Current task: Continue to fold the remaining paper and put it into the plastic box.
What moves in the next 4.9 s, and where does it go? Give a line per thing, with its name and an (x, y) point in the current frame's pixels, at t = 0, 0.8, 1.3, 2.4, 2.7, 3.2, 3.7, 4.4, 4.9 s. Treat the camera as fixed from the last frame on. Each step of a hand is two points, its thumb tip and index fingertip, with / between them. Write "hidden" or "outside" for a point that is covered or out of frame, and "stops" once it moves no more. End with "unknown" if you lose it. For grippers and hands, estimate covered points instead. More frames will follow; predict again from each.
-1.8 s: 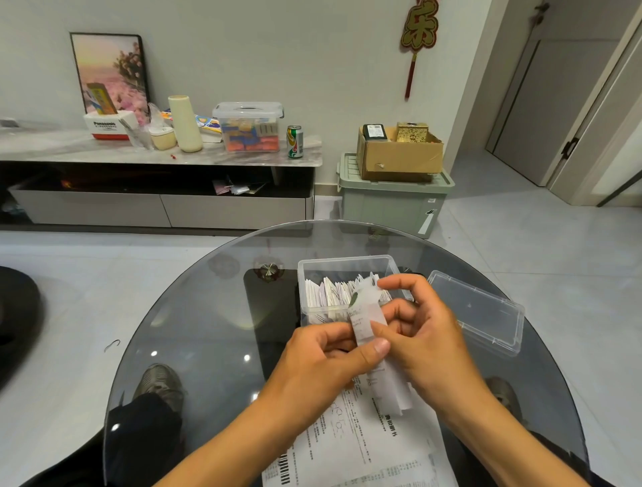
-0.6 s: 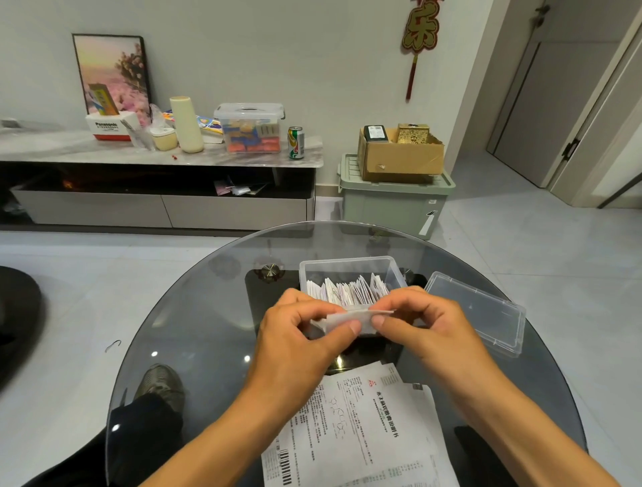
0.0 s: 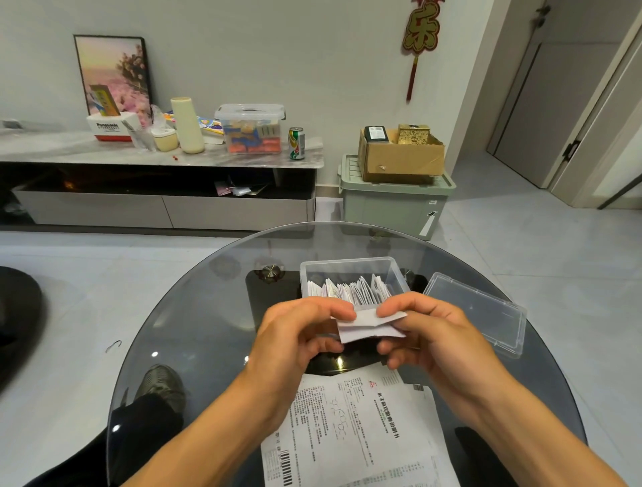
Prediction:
white paper slip with a small green mark: (369, 324) (365, 305) (375, 297) (411, 269) (396, 268) hidden hidden hidden hidden
printed leaflet with red logo and barcode: (346, 430) (346, 430) (346, 430) (346, 430) (346, 430) (346, 430) (341, 430) (359, 361) (360, 337)
left hand: (340, 318)/(356, 324) (356, 320)/(360, 305) (377, 318)/(371, 294) (390, 290)/(374, 305) (390, 293)/(371, 311) (383, 291)/(357, 305) (357, 425)/(345, 385) (355, 334)/(367, 343) (318, 318)/(333, 320)
right hand: (389, 326)/(373, 323) (399, 284)/(389, 301) (387, 299)/(385, 302) (420, 268)/(423, 275) (404, 271)/(411, 277) (390, 277)/(387, 270) (367, 360)/(371, 367) (410, 287)/(416, 281) (401, 287)/(358, 312)

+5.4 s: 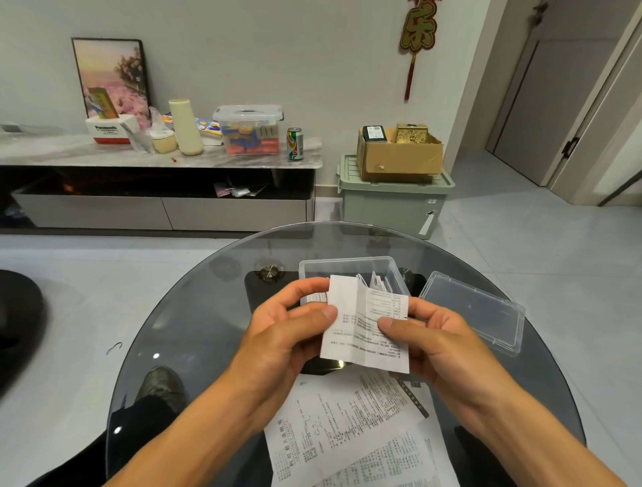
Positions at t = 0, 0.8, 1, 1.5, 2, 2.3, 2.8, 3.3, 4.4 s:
printed leaflet with red logo and barcode: (365, 325) (361, 344) (356, 348) (360, 320) (424, 252) (413, 264) (406, 270) hidden hidden
printed leaflet with dark edge strip: (343, 420) (343, 420) (343, 420) (343, 420) (343, 420) (343, 420) (343, 420) (343, 420) (346, 339)
left hand: (339, 320)/(337, 288) (350, 343)/(352, 333) (350, 343)/(357, 338) (355, 340)/(352, 326) (372, 285)/(398, 282) (375, 286)/(395, 293) (376, 289)/(388, 299) (370, 285)/(369, 299) (327, 320)/(339, 319)
right hand: (379, 327)/(369, 309) (369, 307)/(347, 337) (366, 345)/(359, 334) (364, 336)/(363, 341) (434, 247)/(433, 255) (423, 259)/(423, 269) (414, 260)/(420, 271) (381, 276)/(385, 272) (391, 314)/(389, 297)

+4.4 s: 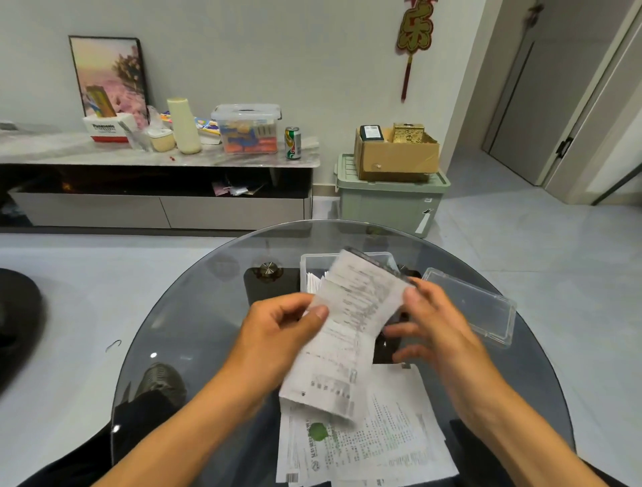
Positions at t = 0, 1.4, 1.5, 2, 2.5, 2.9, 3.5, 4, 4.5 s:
printed leaflet with dark edge strip: (343, 333) (356, 342) (360, 341) (361, 331) (444, 268) (435, 279) (405, 266) (401, 276) hidden
left hand: (325, 312)/(337, 312) (344, 332)/(352, 320) (346, 335)/(354, 320) (339, 337)/(339, 328) (370, 266)/(392, 272) (375, 282)/(382, 292) (374, 283)/(379, 299) (375, 282)/(383, 298) (366, 279)/(372, 292)
right hand: (386, 305)/(384, 290) (359, 333)/(356, 343) (361, 334)/(358, 340) (368, 327)/(357, 327) (452, 272)/(447, 276) (446, 275)/(444, 286) (409, 252)/(414, 261) (402, 261)/(410, 268) (370, 271)/(378, 270)

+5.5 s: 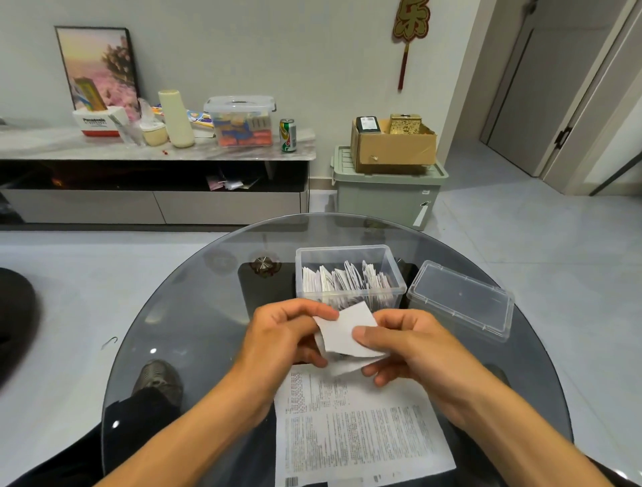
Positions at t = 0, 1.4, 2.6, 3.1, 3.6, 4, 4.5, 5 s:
printed leaflet with round green logo: (349, 336) (433, 276) (422, 277) hidden hidden hidden hidden hidden
leaflet with dense black text: (359, 427) (359, 427) (359, 427) (359, 427) (359, 427) (360, 424) (372, 416) (375, 364)
left hand: (317, 325)/(340, 324) (375, 275)/(389, 281) (380, 276)/(379, 287) (381, 277)/(353, 294) (355, 332)/(351, 332) (355, 400)/(350, 370) (364, 392)/(356, 344) (372, 363)/(363, 329)
right hand: (353, 326)/(349, 340) (439, 271)/(434, 280) (426, 271)/(431, 275) (386, 254)/(387, 254) (367, 290)/(382, 298) (368, 339)/(372, 343) (386, 324)/(397, 321) (394, 332)/(389, 328)

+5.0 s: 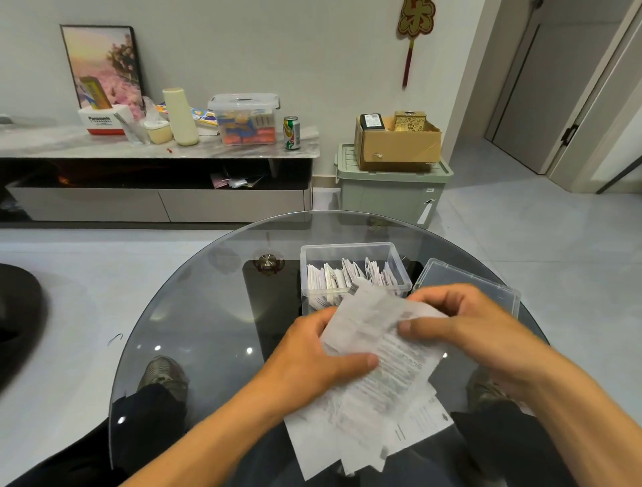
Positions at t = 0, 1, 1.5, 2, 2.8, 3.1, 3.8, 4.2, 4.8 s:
leaflet with dense black text: (379, 362) (380, 332) (358, 315) (360, 302) (434, 257) (435, 261) hidden hidden hidden
white leaflet with blank back: (314, 442) (314, 442) (314, 442) (314, 442) (314, 442) (314, 442) (314, 442) (351, 400) (338, 392)
printed leaflet with bold headings and small round logo: (419, 424) (419, 424) (419, 424) (419, 424) (419, 424) (419, 424) (419, 424) (395, 432) (382, 415)
left hand: (377, 361)/(367, 327) (337, 307)/(346, 283) (345, 321)/(343, 311) (345, 326)/(345, 314) (380, 270)/(394, 275) (381, 272)/(383, 283) (381, 272)/(351, 283) (365, 377)/(338, 343) (344, 371)/(323, 334)
right hand: (399, 329)/(394, 325) (375, 320)/(373, 301) (369, 318)/(358, 315) (379, 292)/(356, 315) (449, 261)/(442, 270) (448, 262)/(447, 274) (385, 262)/(385, 259) (385, 287)/(394, 300) (378, 336)/(385, 343)

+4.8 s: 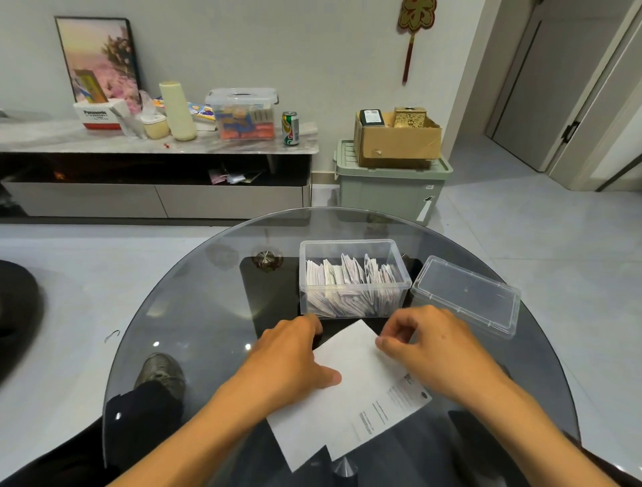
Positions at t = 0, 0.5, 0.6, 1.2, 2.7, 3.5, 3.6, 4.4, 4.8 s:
white leaflet with blank back: (336, 392) (338, 339) (342, 325) (357, 320) (357, 298) (420, 245) stops
printed leaflet with bold headings and small round logo: (381, 414) (362, 390) stops
left hand: (342, 369)/(322, 332) (351, 323)/(331, 319) (353, 321)/(333, 304) (340, 310)/(346, 294) (352, 316)/(345, 304) (376, 267)/(397, 268) (380, 267)/(398, 271) (379, 271)/(384, 282) (380, 270)/(392, 281)
right hand: (377, 334)/(384, 342) (385, 293)/(392, 280) (377, 302)/(376, 284) (383, 310)/(375, 303) (372, 300)/(367, 309) (424, 249)/(430, 242) (422, 249)/(428, 244) (425, 244)/(430, 246) (427, 245)/(432, 246)

